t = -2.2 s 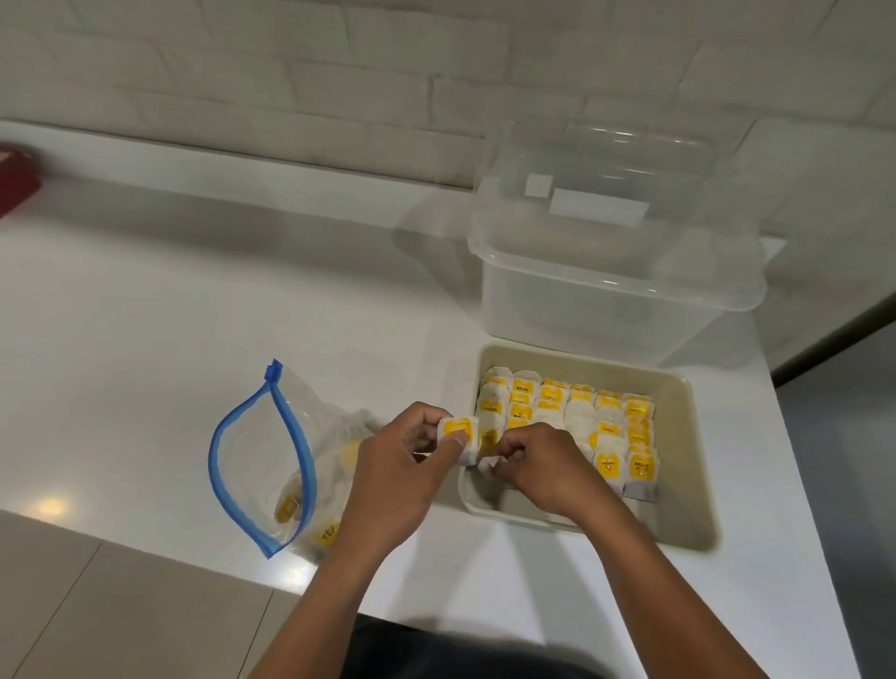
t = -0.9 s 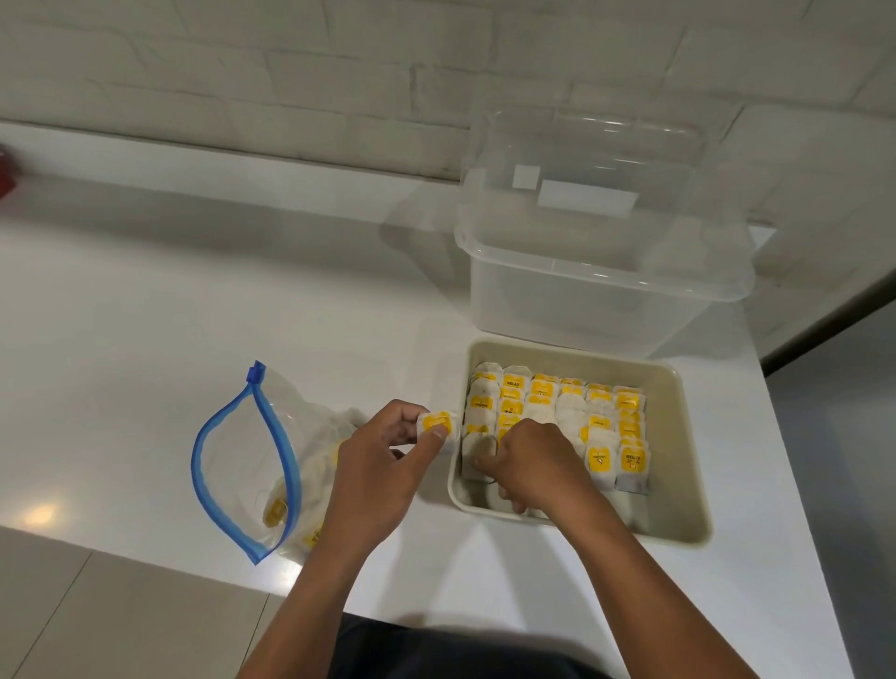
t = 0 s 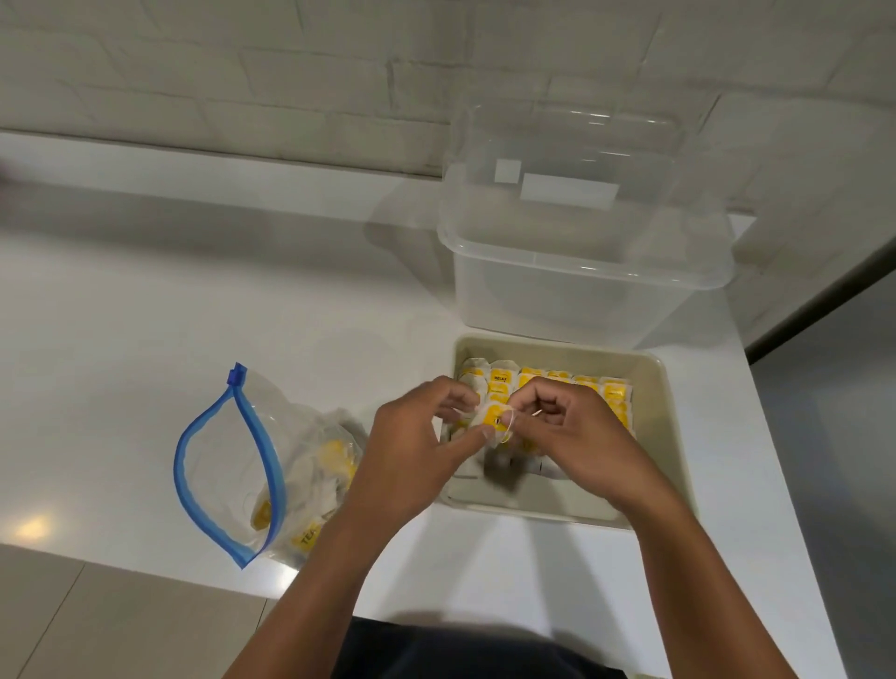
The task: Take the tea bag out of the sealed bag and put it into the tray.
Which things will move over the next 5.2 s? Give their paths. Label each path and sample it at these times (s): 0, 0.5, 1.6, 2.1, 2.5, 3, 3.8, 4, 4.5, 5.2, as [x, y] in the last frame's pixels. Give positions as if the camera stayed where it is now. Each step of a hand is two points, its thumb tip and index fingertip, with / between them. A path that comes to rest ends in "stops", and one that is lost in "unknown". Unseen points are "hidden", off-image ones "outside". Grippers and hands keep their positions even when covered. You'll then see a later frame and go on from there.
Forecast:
clear zip bag with blue seal: [266, 473] [266, 473] [266, 473] [266, 473] [266, 473] [266, 473] [273, 467] [272, 470] [239, 473] [261, 469]
white tea bag with yellow tag: [496, 420] [494, 466] [498, 458] stops
left hand: [490, 427]/[478, 408] [448, 434]/[446, 413] [450, 444]/[452, 427] [445, 441]/[448, 429] [435, 439]/[435, 424] [234, 454]/[233, 443] [225, 500]/[250, 435] [224, 506]/[252, 440] [219, 483]/[243, 438] [215, 462]/[217, 471]
right hand: [503, 414]/[506, 420] [494, 458]/[502, 463] [513, 442]/[520, 441] [524, 461]/[508, 473] [489, 434]/[482, 443] [254, 455]/[224, 452] [276, 495]/[297, 473] [291, 479]/[294, 475] [225, 488]/[223, 499] [294, 452]/[295, 459]

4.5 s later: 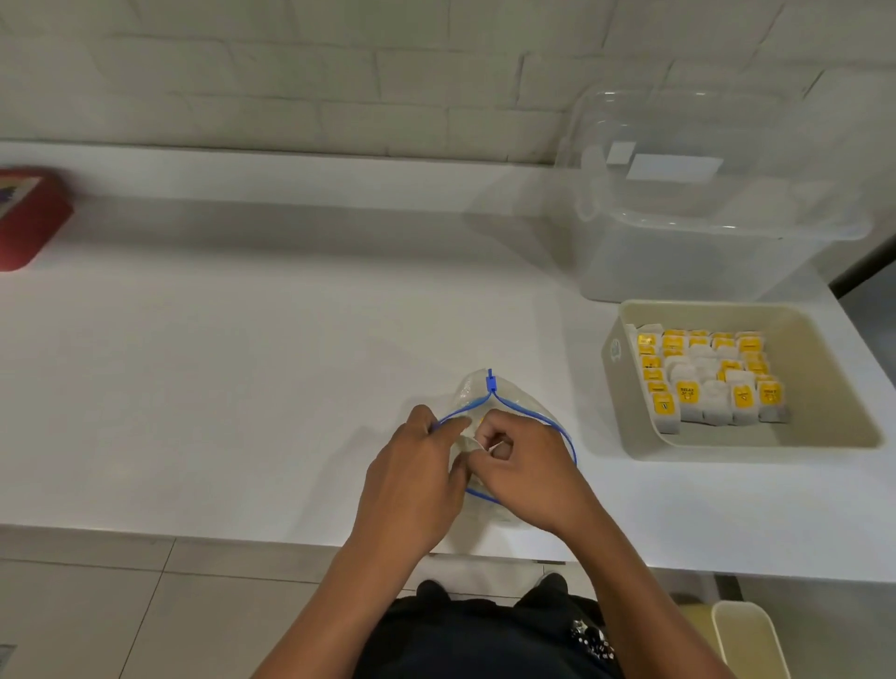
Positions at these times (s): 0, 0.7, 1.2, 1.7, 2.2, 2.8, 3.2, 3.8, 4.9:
clear zip bag with blue seal: [497, 434] [495, 435] [498, 427] [466, 404] [475, 412] [480, 415] [471, 415] [454, 412] [478, 417]
white tea bag with yellow tag: [472, 447] [463, 439] [466, 422] [435, 408] [452, 375] [460, 380] [450, 383] [436, 382] [525, 335]
white tea bag with yellow tag: hidden hidden hidden [455, 415] [500, 378] [493, 383] [494, 381] [455, 403] [559, 358]
left hand: [466, 448]/[472, 407] [458, 430]/[448, 441] [461, 416]/[457, 422] [424, 397]/[421, 408] [442, 372]/[441, 376] [452, 377]/[450, 384] [435, 381]/[432, 398] [438, 381]/[432, 394] [560, 377]/[559, 347]
right hand: [474, 452]/[479, 460] [493, 422]/[496, 428] [487, 418]/[491, 423] [466, 431]/[449, 395] [499, 376]/[509, 385] [510, 378]/[502, 392] [509, 377]/[488, 374] [468, 388]/[454, 403] [597, 322]/[593, 347]

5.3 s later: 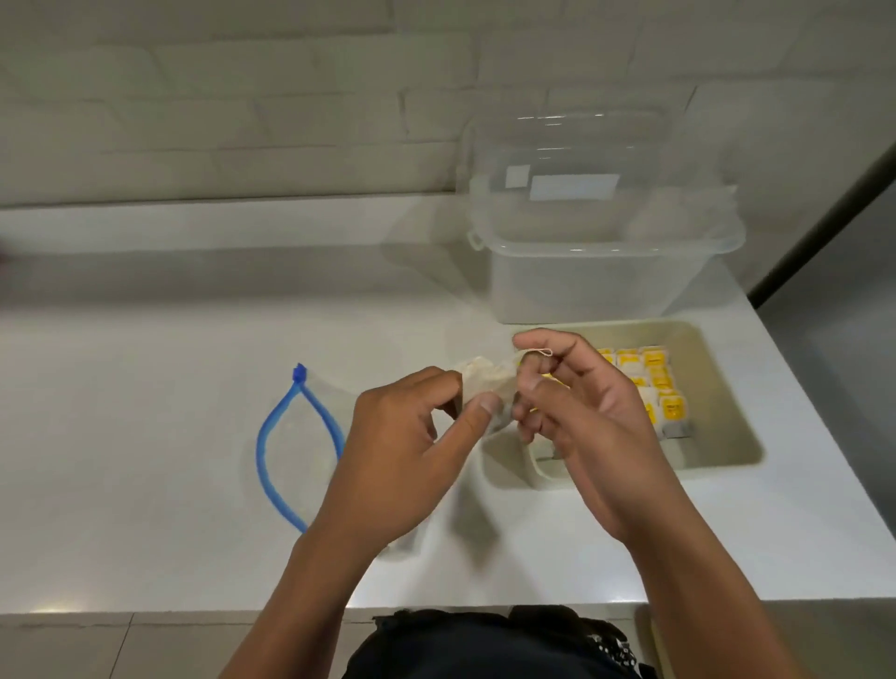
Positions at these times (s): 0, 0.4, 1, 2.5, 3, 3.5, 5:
white tea bag with yellow tag: [479, 381] [572, 382] [557, 391] [559, 400] [576, 400] [644, 429] [624, 433]
white tea bag with yellow tag: [515, 392] [620, 389] [611, 439] [596, 436] stops
left hand: [488, 394]/[478, 423] [572, 390]/[595, 386] [556, 386]/[561, 379] [559, 401]/[563, 398] [575, 395]/[572, 399] [586, 386]/[583, 374] [536, 398]/[544, 381]
right hand: [524, 385]/[514, 351] [634, 382]/[639, 382] [617, 433]/[622, 432] [596, 429]/[597, 429] [615, 377]/[621, 379] [647, 425]/[652, 430] [622, 429]/[642, 430]

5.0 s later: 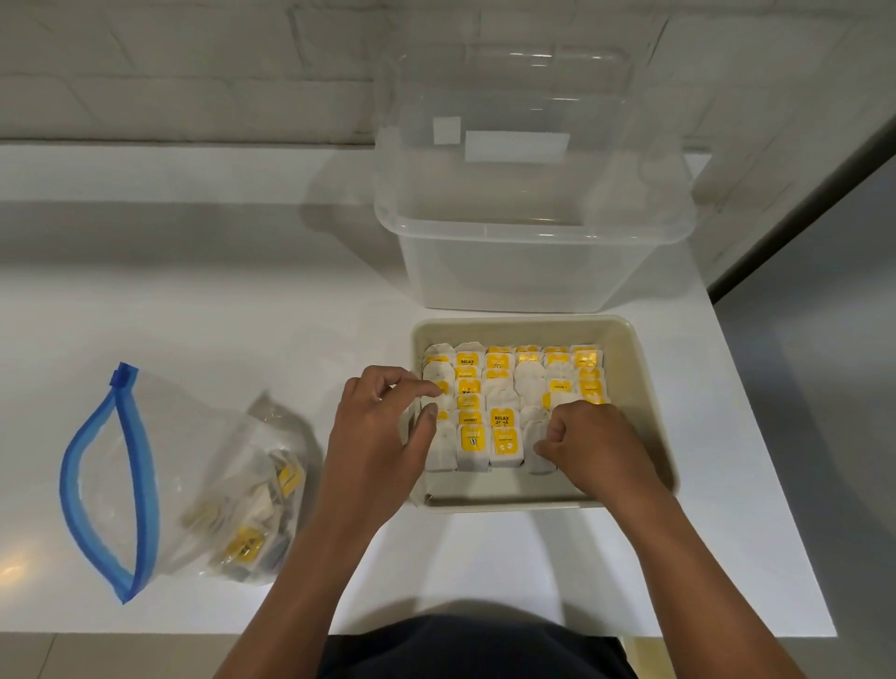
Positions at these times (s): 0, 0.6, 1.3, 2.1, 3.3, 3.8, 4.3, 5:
clear zip bag with blue seal: [182, 487] [182, 487] [182, 487] [208, 489] [146, 526] [232, 499] [240, 509] [153, 531]
white tea bag with yellow tag: hidden hidden hidden hidden [126, 529] [130, 532] [139, 541] [115, 522]
left hand: [429, 411]/[439, 390] [425, 413]/[437, 395] [142, 486]/[146, 469] [103, 545]/[91, 488] [80, 551]/[110, 550] [117, 543]/[120, 553] [130, 543]/[129, 557] [100, 532]/[100, 547]
right hand: [537, 440]/[556, 446] [537, 415]/[552, 429] [157, 488]/[154, 498] [195, 534]/[206, 492] [165, 521]/[154, 534] [215, 529]/[239, 501] [217, 514]/[260, 487] [119, 523]/[117, 544]

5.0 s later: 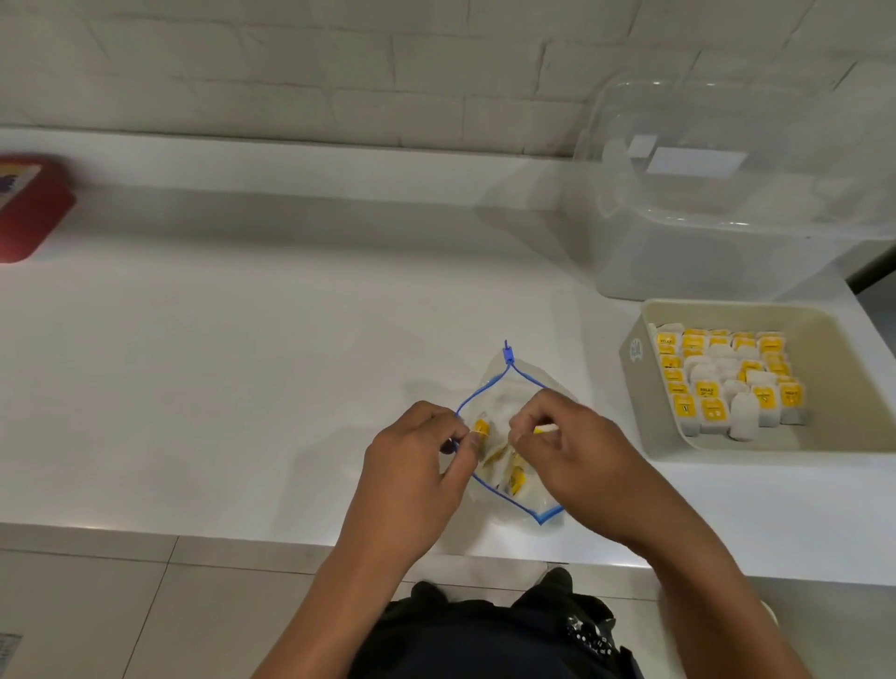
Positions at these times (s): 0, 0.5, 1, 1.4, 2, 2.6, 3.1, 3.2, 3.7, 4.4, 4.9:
clear zip bag with blue seal: [510, 441] [502, 443] [506, 448] [490, 441] [531, 437] stops
white tea bag with yellow tag: [480, 431] [478, 442] [468, 451] [464, 428] [599, 388] [809, 395] [792, 401] [789, 403] [773, 416] [775, 424] [775, 424]
white tea bag with yellow tag: hidden hidden hidden [481, 459] [640, 406] [856, 390] [839, 389] [837, 386] [831, 389] [833, 394] [812, 414]
left hand: [469, 438]/[470, 451] [464, 447]/[465, 459] [457, 452]/[460, 465] [453, 433]/[454, 445] [570, 390]/[579, 398] [795, 388]/[797, 390] [792, 387]/[788, 389] [785, 388]/[783, 391] [759, 387]/[757, 390] [825, 393]/[822, 390] [820, 397]/[803, 400]
right hand: [513, 424]/[516, 439] [528, 424]/[520, 426] [471, 481]/[468, 487] [492, 451]/[490, 459] [644, 402]/[650, 409] [862, 385]/[869, 386] [851, 383]/[852, 386] [852, 379]/[852, 382] [852, 378]/[845, 379] [857, 376]/[841, 383] [853, 367]/[849, 363]

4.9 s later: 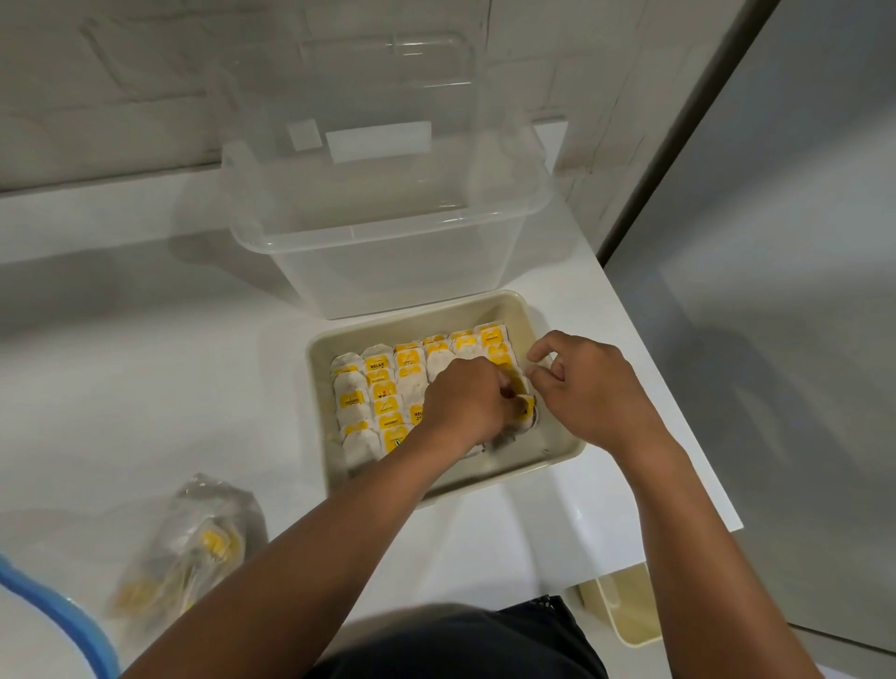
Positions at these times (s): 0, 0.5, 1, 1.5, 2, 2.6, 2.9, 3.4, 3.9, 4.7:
clear zip bag with blue seal: [112, 588] [112, 588] [112, 588] [112, 588] [112, 588] [112, 588] [112, 588] [70, 638] [148, 598] [112, 621]
white tea bag with yellow tag: hidden hidden hidden hidden hidden hidden hidden hidden [141, 610] [84, 641]
left hand: [522, 394]/[515, 397] [530, 411]/[523, 403] [514, 391]/[507, 391] [515, 397]/[499, 378] [509, 380]/[487, 369] [295, 427]/[293, 433] [46, 578]/[42, 589] [36, 675]/[39, 606] outside/[33, 594] [63, 664]/[73, 613]
right hand: [532, 362]/[532, 356] [549, 351]/[541, 354] [557, 346]/[552, 350] [555, 347]/[553, 349] [550, 346]/[549, 349] [310, 410]/[300, 419] [72, 559]/[51, 584] [27, 670]/[13, 674] [140, 624]/[160, 597] [90, 603]/[76, 612]

